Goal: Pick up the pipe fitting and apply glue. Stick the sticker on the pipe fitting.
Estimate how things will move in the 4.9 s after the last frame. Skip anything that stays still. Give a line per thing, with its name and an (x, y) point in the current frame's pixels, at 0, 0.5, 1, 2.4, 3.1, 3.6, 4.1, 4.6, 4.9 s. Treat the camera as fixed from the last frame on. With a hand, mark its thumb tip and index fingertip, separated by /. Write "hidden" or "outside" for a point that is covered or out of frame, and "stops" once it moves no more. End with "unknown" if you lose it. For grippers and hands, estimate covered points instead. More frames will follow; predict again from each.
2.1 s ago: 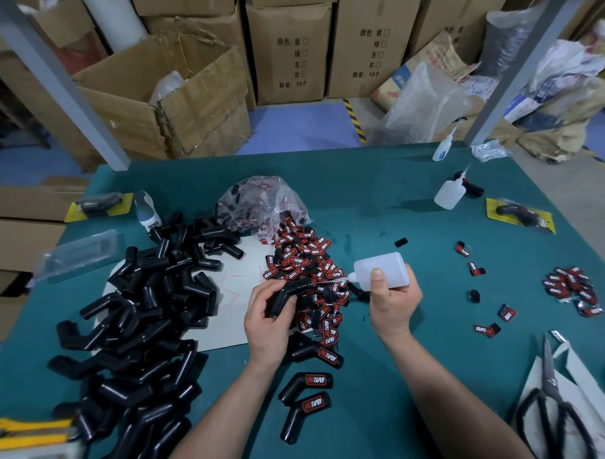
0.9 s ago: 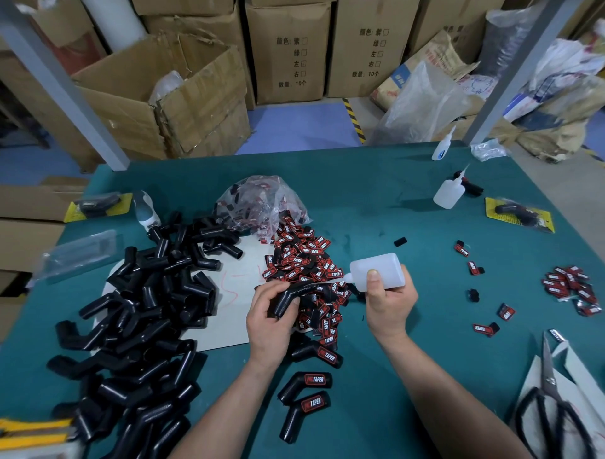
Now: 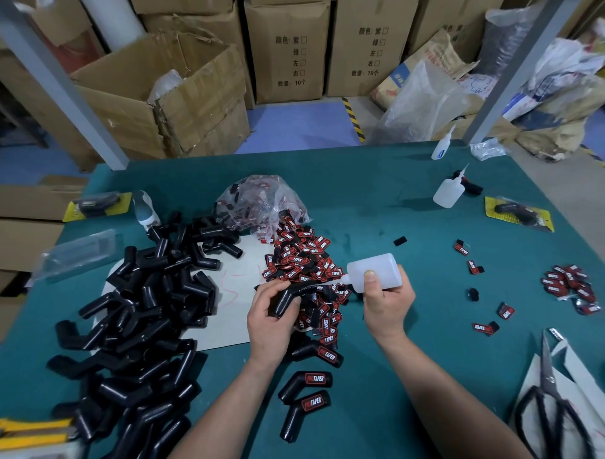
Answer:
black angled pipe fitting: (290, 294) (289, 291) (291, 293) (276, 280) (288, 287) (278, 284) (279, 286) (282, 288) (284, 290)
white needle-tip glue bottle: (373, 274) (356, 265) stops
left hand: (297, 298)/(292, 284) (296, 294)/(285, 280) (297, 296)/(289, 279) (277, 286)/(268, 274) (290, 292)/(283, 278) (284, 287)/(275, 276) (284, 290)/(273, 276) (286, 292)/(273, 277) (287, 290)/(277, 275)
right hand: (370, 269)/(376, 278) (346, 271)/(355, 264) (345, 269)/(352, 258) (306, 298)/(307, 281) (308, 302)/(305, 295) (321, 283)/(317, 278) (319, 289)/(319, 271) (319, 290)/(313, 285) (320, 284)/(315, 273)

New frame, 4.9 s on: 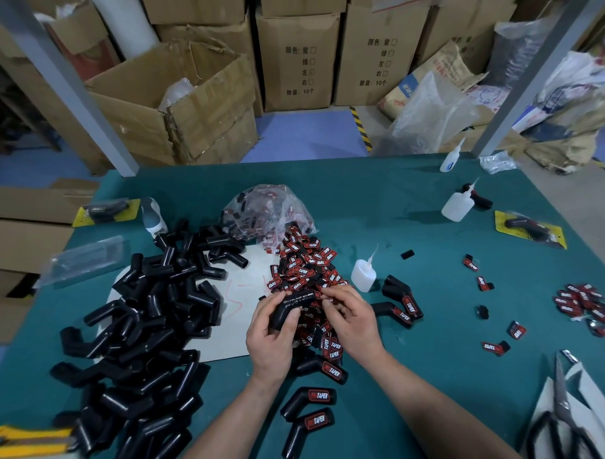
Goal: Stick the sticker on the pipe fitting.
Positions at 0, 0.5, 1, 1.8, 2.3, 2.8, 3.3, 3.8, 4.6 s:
red and black logo sticker: (320, 297) (325, 292) (323, 294) (329, 287) (313, 305) (310, 306) stops
left hand: (292, 304)/(282, 288) (293, 303)/(284, 284) (299, 308)/(287, 293) (295, 311)/(285, 296) (297, 308)/(289, 292) (302, 310)/(295, 294) (304, 312)/(297, 293) (300, 312)/(294, 296) (299, 311)/(295, 298)
right hand: (325, 298)/(320, 286) (333, 294)/(330, 284) (329, 297)/(328, 290) (335, 290)/(335, 285) (321, 303)/(317, 296) (316, 308)/(314, 302) stops

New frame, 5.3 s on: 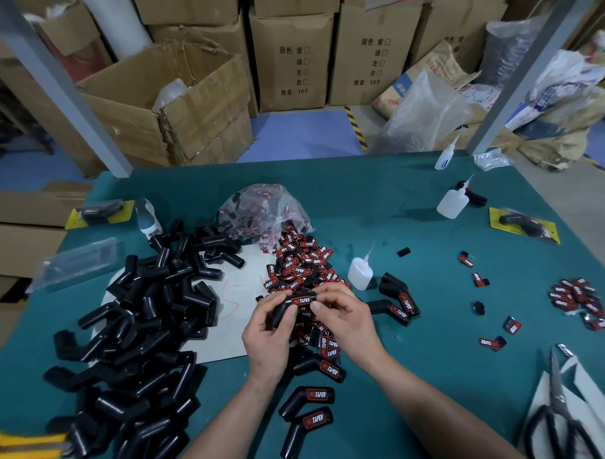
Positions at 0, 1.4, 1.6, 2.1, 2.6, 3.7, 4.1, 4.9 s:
black angled pipe fitting: (288, 305) (302, 311) (303, 311) (297, 308) (292, 307) (293, 307) (298, 311) (299, 313)
red and black logo sticker: (303, 300) (318, 307) (319, 308) (313, 305) (307, 303) (309, 305) (314, 309) (315, 311)
left hand: (291, 305)/(286, 293) (300, 313)/(302, 294) (302, 314)/(303, 295) (295, 308)/(297, 291) (296, 310)/(293, 297) stops
right hand: (312, 304)/(311, 302) (308, 312)/(307, 307) (310, 311)/(308, 307) (310, 308)/(311, 315) (314, 306)/(311, 311) (318, 302)/(314, 304) (309, 310)/(304, 304) (309, 310)/(305, 308)

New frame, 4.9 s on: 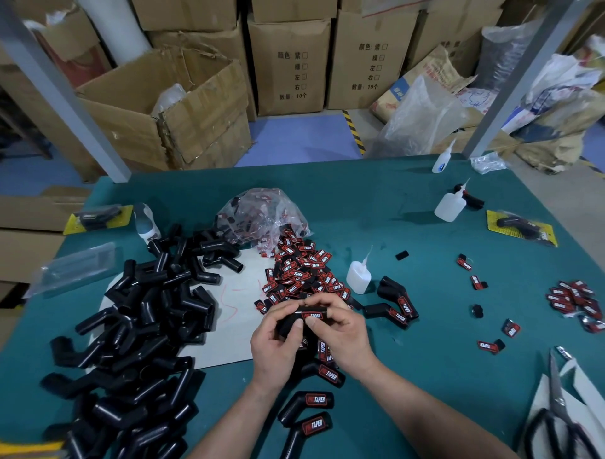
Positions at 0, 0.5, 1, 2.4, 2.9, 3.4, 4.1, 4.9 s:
left hand: (296, 317)/(296, 301) (305, 320)/(303, 302) (302, 318)/(302, 299) (307, 322)/(308, 303) (302, 316)/(303, 299) (301, 319)/(302, 302) (298, 316)/(302, 302) (300, 319)/(309, 304)
right hand: (308, 314)/(303, 311) (312, 311)/(310, 311) (308, 313)/(305, 317) (308, 320)/(302, 321) (308, 316)/(307, 324) (313, 314)/(309, 320) (307, 318)/(304, 323) (310, 319)/(305, 313)

